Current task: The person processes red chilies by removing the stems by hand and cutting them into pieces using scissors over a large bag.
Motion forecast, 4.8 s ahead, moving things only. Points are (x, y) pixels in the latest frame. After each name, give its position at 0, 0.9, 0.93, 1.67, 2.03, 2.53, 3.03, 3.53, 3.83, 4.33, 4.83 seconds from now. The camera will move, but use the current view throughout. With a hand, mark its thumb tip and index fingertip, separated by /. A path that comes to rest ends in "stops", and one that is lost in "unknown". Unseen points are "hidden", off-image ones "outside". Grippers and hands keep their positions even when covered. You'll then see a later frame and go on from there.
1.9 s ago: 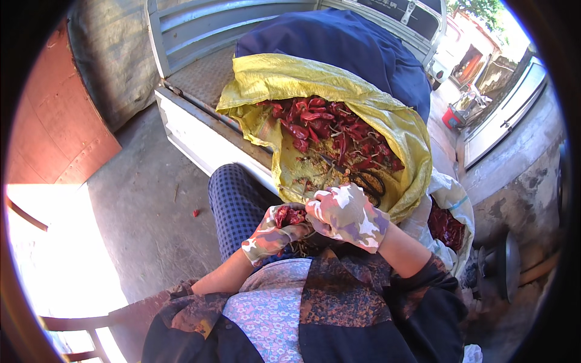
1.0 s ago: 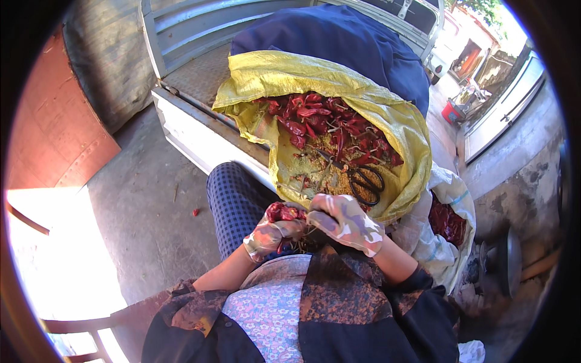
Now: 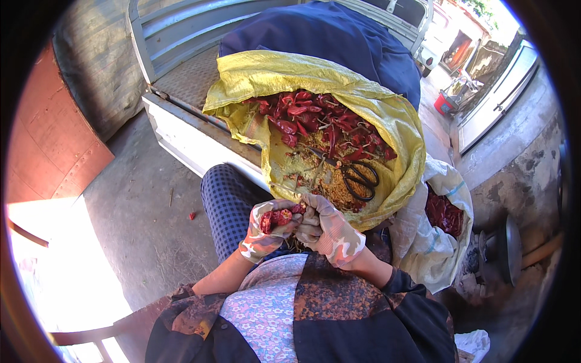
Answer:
black metal scissors: (348, 171) (355, 178) (353, 180) (320, 210) (318, 211) (338, 193) (354, 176) stops
bunch of dried red chilies: (281, 218) (272, 207) (273, 207) (261, 207) (262, 207) (265, 206) (276, 214) (271, 207) (276, 207) (274, 204) (276, 203)
left hand: (297, 221)/(294, 208) (286, 206)/(293, 206) (286, 207)/(293, 207) (279, 209)/(279, 209) (279, 211)/(274, 216) (281, 208)/(287, 206) (289, 221)/(291, 206) (287, 212)/(289, 205) (285, 204)/(295, 198) (286, 213)/(295, 186) (287, 210)/(293, 201)
right hand: (306, 194)/(314, 211) (359, 185)/(364, 183) (358, 184)/(362, 187) (328, 236)/(338, 208) (321, 238)/(335, 210) (340, 210)/(356, 198) (354, 155)/(355, 150) (355, 161)/(354, 145) (306, 221)/(296, 212) (327, 145)/(339, 147) (294, 213)/(299, 203)

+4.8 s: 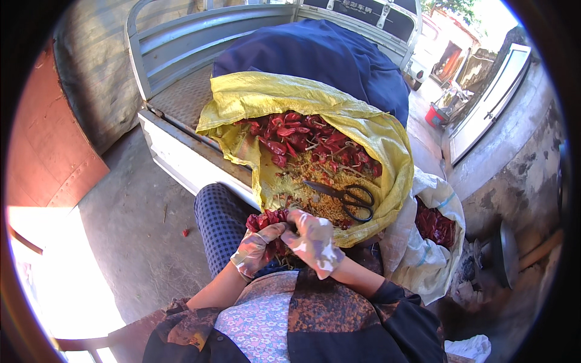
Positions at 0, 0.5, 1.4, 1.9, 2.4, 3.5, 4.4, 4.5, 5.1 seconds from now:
left hand: (278, 228)/(284, 220) (282, 232)/(284, 215) (274, 229)/(278, 217) (275, 231)/(280, 223) (269, 221)/(280, 207) (274, 216)/(280, 210) (277, 225)/(278, 202) (279, 227)/(282, 201) (277, 232)/(274, 231)
right hand: (284, 231)/(290, 222) (291, 220)/(284, 209) (306, 206)/(302, 204) (339, 162)/(342, 157) (307, 196)/(303, 190) (288, 234)/(280, 219) (289, 215)/(289, 202) (288, 214)/(288, 202) (282, 219)/(285, 214)

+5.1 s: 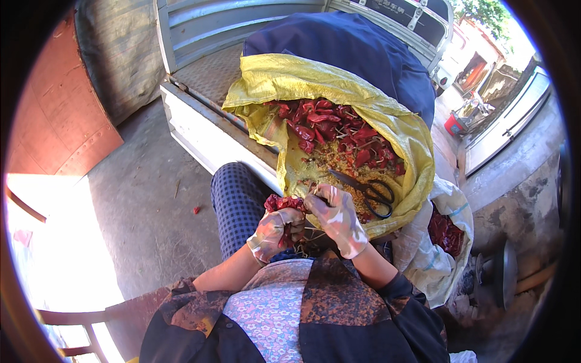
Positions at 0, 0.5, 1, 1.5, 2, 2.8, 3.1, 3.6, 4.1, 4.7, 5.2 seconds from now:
bunch of dried red chilies: (285, 205) (282, 207) (283, 205) (280, 202) (280, 205) (284, 202) (285, 206) (280, 204) (282, 204) (277, 203) (305, 207)
left hand: (297, 217)/(294, 216) (295, 213)/(295, 212) (296, 212)/(293, 212) (291, 210)/(293, 207) (291, 211)/(294, 206) (293, 207)/(305, 195) (299, 214)/(306, 208) (296, 215)/(299, 215) (293, 211)/(291, 213) (287, 211)/(288, 210) (308, 209)/(330, 196)
right hand: (305, 204)/(308, 200) (318, 191)/(313, 193) (347, 153)/(346, 147) (355, 148)/(353, 140) (345, 157)/(347, 148) (317, 198)/(312, 190) (312, 211)/(308, 202) (307, 209)/(304, 199) (308, 195)/(305, 194) (318, 196)/(315, 182) (298, 226)/(310, 184)

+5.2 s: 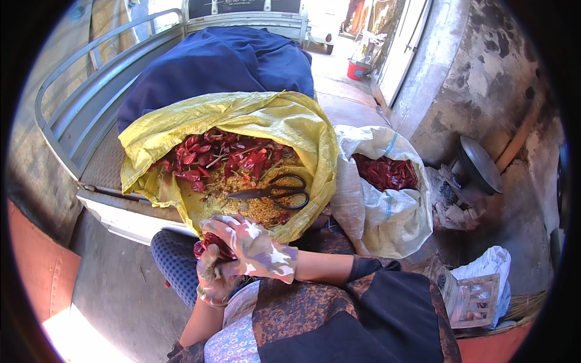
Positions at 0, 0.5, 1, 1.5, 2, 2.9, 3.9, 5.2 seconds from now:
bunch of dried red chilies: (213, 247) (365, 154) hidden hidden hidden hidden hidden hidden
handful of dried red chilies: hidden hidden (256, 162) (261, 158) (331, 138) hidden hidden hidden
small bunch of dried red chilies: hidden hidden hidden hidden hidden (255, 158) (225, 252) (211, 262)
left hand: (210, 252)/(229, 224) (296, 247)/(298, 205) (240, 255)/(252, 226) (219, 260)/(233, 241) (216, 258)/(231, 246) (213, 261)/(230, 246) (227, 257)/(233, 246) (215, 263)/(223, 259)
right hand: (223, 263)/(207, 225) (358, 158)/(368, 141) (280, 155)/(278, 149) (269, 160)/(272, 147) (340, 146)/(338, 142) (266, 163)/(258, 152) (245, 188)/(237, 173) (252, 174)/(243, 157)

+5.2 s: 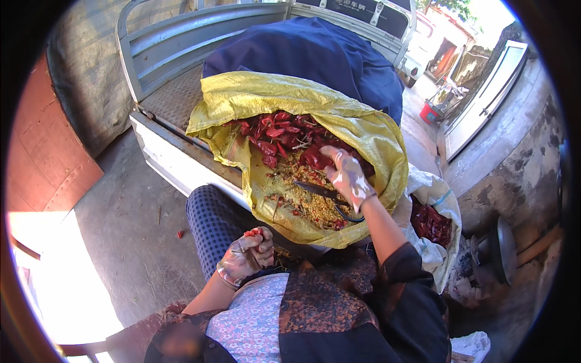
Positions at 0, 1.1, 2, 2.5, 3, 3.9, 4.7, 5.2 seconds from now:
small bunch of dried red chilies: (253, 235) (271, 232) (271, 231) (271, 238) (272, 243) (275, 248) (261, 236) (263, 236)
left hand: (257, 238)/(266, 237) (268, 232)/(283, 225) (282, 239)/(288, 233) (285, 244)/(288, 238) (282, 249)/(286, 239) (282, 236)/(289, 246) (273, 234)/(277, 232) (264, 222)/(272, 225)
right hand: (325, 172)/(323, 154) (285, 231)/(279, 226) (291, 230)/(289, 218) (289, 237)/(284, 231) (289, 229)/(284, 228) (288, 229)/(284, 226) (289, 208)/(281, 208) (287, 166)/(287, 162)

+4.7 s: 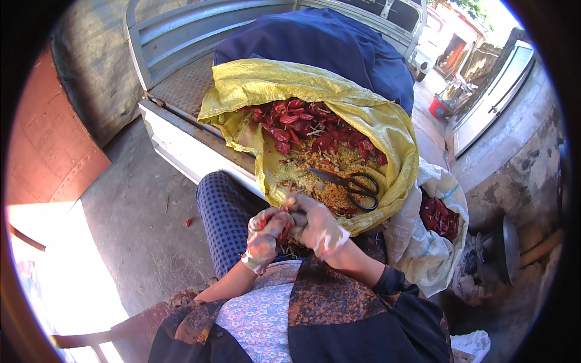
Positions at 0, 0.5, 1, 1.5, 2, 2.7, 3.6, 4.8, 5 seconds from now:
small bunch of dried red chilies: (271, 223) (273, 223) (262, 226) (260, 226) (258, 225) (273, 226) (274, 223) (272, 216) (262, 212)
left hand: (284, 222)/(287, 220) (274, 209)/(283, 212) (268, 211)/(268, 218) (261, 207)/(264, 216) (262, 206)/(268, 210) (283, 225)/(290, 224) (280, 221)/(288, 230) (278, 219)/(282, 210) (269, 210)/(281, 206)
right hand: (299, 196)/(292, 195) (297, 154)/(297, 150) (301, 164)/(299, 155) (299, 167)/(301, 160) (298, 149)/(295, 153) (295, 219)/(289, 210) (291, 205)/(286, 210) (308, 190)/(304, 191) (309, 195)/(307, 192)

